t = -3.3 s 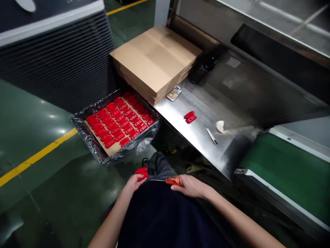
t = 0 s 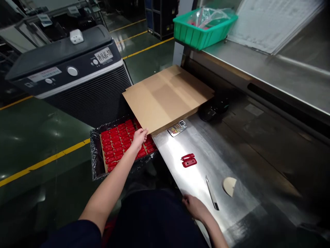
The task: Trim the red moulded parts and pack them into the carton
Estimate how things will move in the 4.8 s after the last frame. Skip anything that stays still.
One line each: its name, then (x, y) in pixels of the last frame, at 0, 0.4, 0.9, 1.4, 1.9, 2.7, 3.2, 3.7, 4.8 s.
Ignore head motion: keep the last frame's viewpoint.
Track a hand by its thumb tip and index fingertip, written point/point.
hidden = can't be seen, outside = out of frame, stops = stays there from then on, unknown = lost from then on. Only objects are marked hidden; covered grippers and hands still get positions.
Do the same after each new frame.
brown cardboard sheet: (167, 99) (154, 125) (120, 143) (107, 145) (120, 142) (123, 143) (122, 145) stops
pair of red moulded parts: (189, 161) (189, 161) (189, 161) (189, 161) (189, 161) (189, 161) (189, 161) (189, 161) (168, 204)
left hand: (148, 130)/(148, 133) (127, 133)/(131, 133) (90, 149)/(93, 151) (86, 151)/(87, 149) (102, 150)/(100, 147) (117, 146)/(120, 142) (123, 145)/(125, 138) (123, 139)/(122, 137) (169, 225)/(173, 204)
right hand: (181, 191)/(183, 194) (175, 116)/(177, 112) (138, 119)/(145, 110) (132, 139)/(135, 132) (140, 152)/(142, 148) (145, 165)/(150, 168) (150, 192)/(156, 198) (162, 175)/(164, 180) (161, 222)/(173, 196)

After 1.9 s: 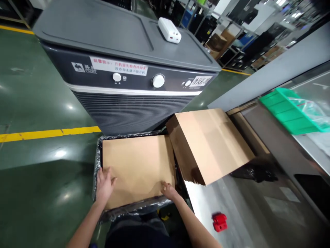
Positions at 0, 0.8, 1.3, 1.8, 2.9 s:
pair of red moulded parts: (220, 222) (220, 222) (220, 222) (220, 222) outside
left hand: (113, 177)/(109, 168) (131, 171)/(134, 166) (137, 171)/(141, 161) (143, 167)/(142, 161) outside
right hand: (162, 190)/(161, 183) (172, 217)/(172, 217) outside (199, 244)/(193, 246) outside

